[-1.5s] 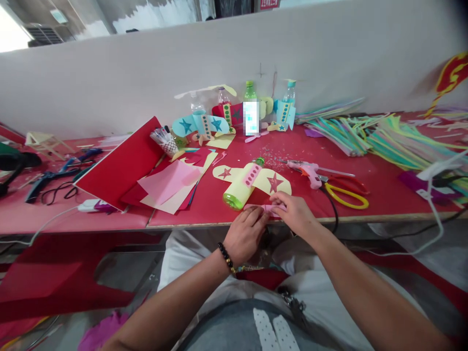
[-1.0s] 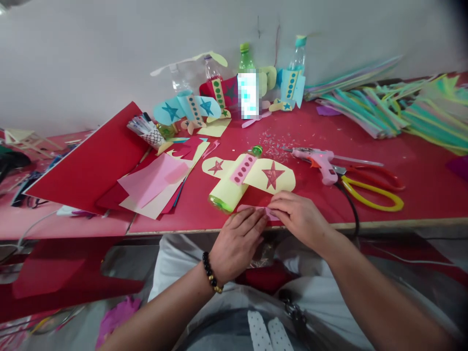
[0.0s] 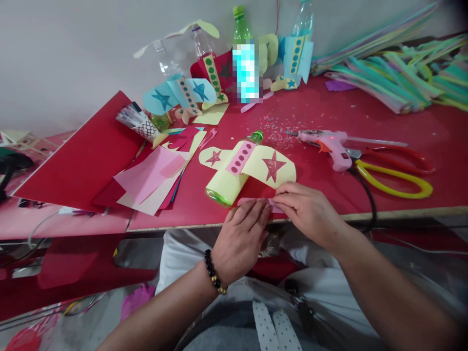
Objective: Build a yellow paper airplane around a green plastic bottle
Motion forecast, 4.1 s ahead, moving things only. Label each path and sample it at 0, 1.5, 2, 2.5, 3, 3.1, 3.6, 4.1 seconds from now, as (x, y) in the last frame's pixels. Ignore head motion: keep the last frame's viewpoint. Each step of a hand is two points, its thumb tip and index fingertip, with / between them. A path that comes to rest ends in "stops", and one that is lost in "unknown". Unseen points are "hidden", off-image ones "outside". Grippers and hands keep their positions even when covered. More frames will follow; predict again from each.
pink hot glue gun: (332, 145) (347, 132) (369, 158) (322, 193) (297, 194) (296, 193) (291, 193) (291, 200)
left hand: (266, 231)/(272, 206) (269, 232)/(275, 210) (268, 237)/(269, 213) (265, 235)/(267, 215) stops
right hand: (276, 200)/(269, 206) (347, 148)/(354, 148) (373, 173)/(360, 165) (320, 211)/(310, 188) (302, 205)/(299, 191) (301, 205)/(297, 189) (296, 206)/(292, 187) (297, 211)/(292, 192)

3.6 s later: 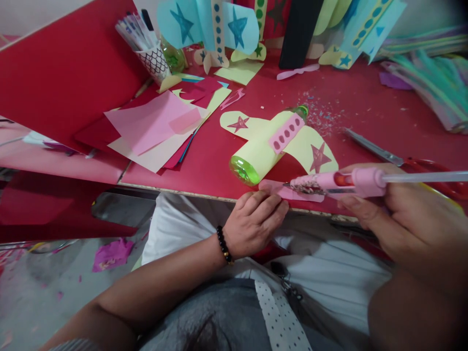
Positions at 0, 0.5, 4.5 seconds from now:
pink hot glue gun: (342, 183) (343, 191) (355, 198)
right hand: (345, 199)/(346, 177) (350, 206)/(346, 183) (356, 215)/(351, 180)

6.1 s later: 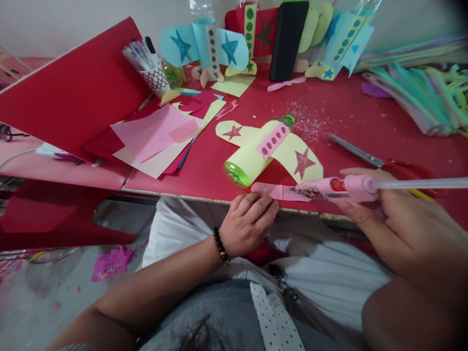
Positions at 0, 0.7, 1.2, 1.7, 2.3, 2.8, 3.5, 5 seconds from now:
pink paper tail strip with stars: (281, 192) (281, 192) (279, 201) (270, 203) (269, 207) (262, 202) (243, 245) (230, 176)
pink hot glue gun: (338, 188) (378, 170) (406, 158) (393, 163) (389, 156) (391, 162) stops
left hand: (272, 221)/(279, 206) (272, 221)/(279, 205) (261, 215)/(272, 204) (254, 210)/(262, 204) (245, 209)/(256, 209) (248, 213)/(251, 215) (245, 252)/(239, 247) (200, 155)/(194, 140)

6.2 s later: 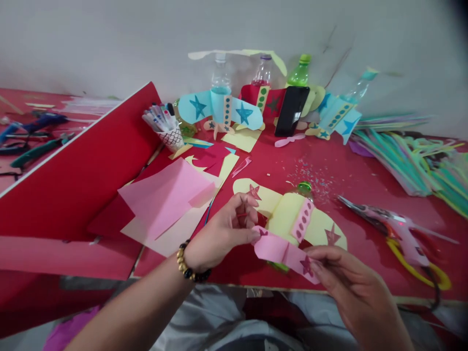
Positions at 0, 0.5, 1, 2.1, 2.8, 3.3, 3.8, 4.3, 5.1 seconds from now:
pink paper tail strip with stars: (284, 253) (292, 255) (293, 255) (290, 256) stops
left hand: (265, 234)/(257, 209) (274, 238)/(266, 217) (276, 235)/(265, 213) (271, 235)/(262, 213) (269, 236)/(261, 214) (269, 238)/(262, 216) (268, 239)/(263, 217) (268, 241)/(265, 221) (273, 240)/(270, 227)
right hand: (313, 264)/(307, 257) (321, 267)/(315, 262) (320, 265)/(313, 262) (317, 268)/(307, 266) (317, 270)/(306, 268) (319, 269)/(308, 267) (317, 268)/(306, 265) (318, 269)/(306, 267) (320, 274)/(300, 265)

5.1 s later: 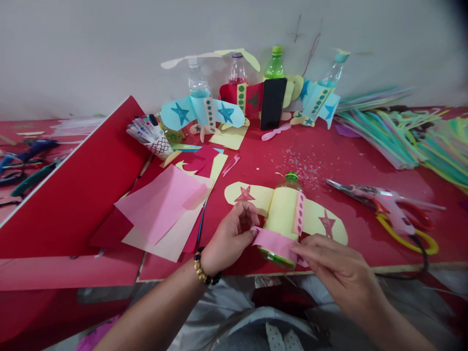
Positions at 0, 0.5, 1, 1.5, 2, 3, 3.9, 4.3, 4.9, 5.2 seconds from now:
left hand: (262, 231)/(257, 219) (263, 230)/(259, 222) (254, 230)/(244, 219) (259, 266)/(268, 250) (262, 273)/(273, 260) (273, 271)/(286, 264) (274, 270)/(287, 260) (275, 268)/(285, 265) (276, 267)/(284, 259) (277, 268)/(284, 257)
right hand: (307, 256)/(288, 250) (308, 257)/(285, 250) (308, 264)/(282, 249) (302, 264)/(280, 248) (304, 264)/(280, 249) (301, 270)/(282, 251) (294, 276)/(282, 251) (292, 269)/(283, 251) stops

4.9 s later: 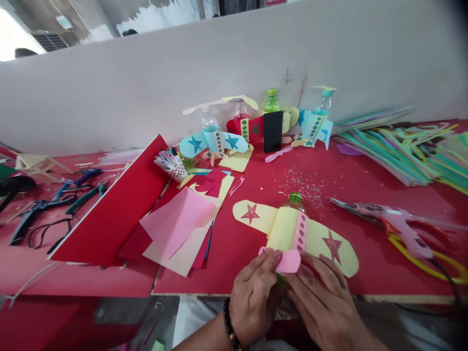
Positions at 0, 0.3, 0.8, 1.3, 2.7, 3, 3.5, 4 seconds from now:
green bottle airplane with yellow paper wings: (287, 232) (287, 235) (288, 239) (297, 239) (288, 199) (285, 183) stops
pink paper tail strip with stars: (284, 260) (285, 261) (285, 266) (292, 267) (281, 237) (280, 212) stops
left hand: (279, 286)/(285, 276) (280, 287)/(284, 274) (271, 280)/(262, 262) (287, 287)/(292, 271) (245, 280)/(246, 273) (241, 271)/(234, 275) (241, 270)/(237, 275) (237, 268)/(237, 273)
right hand: (294, 288)/(283, 273) (293, 287)/(281, 269) (317, 301)/(319, 278) (314, 301)/(309, 275) (285, 161)/(287, 144) (286, 155)/(283, 139) (283, 151)/(283, 136) (308, 137)/(323, 103)

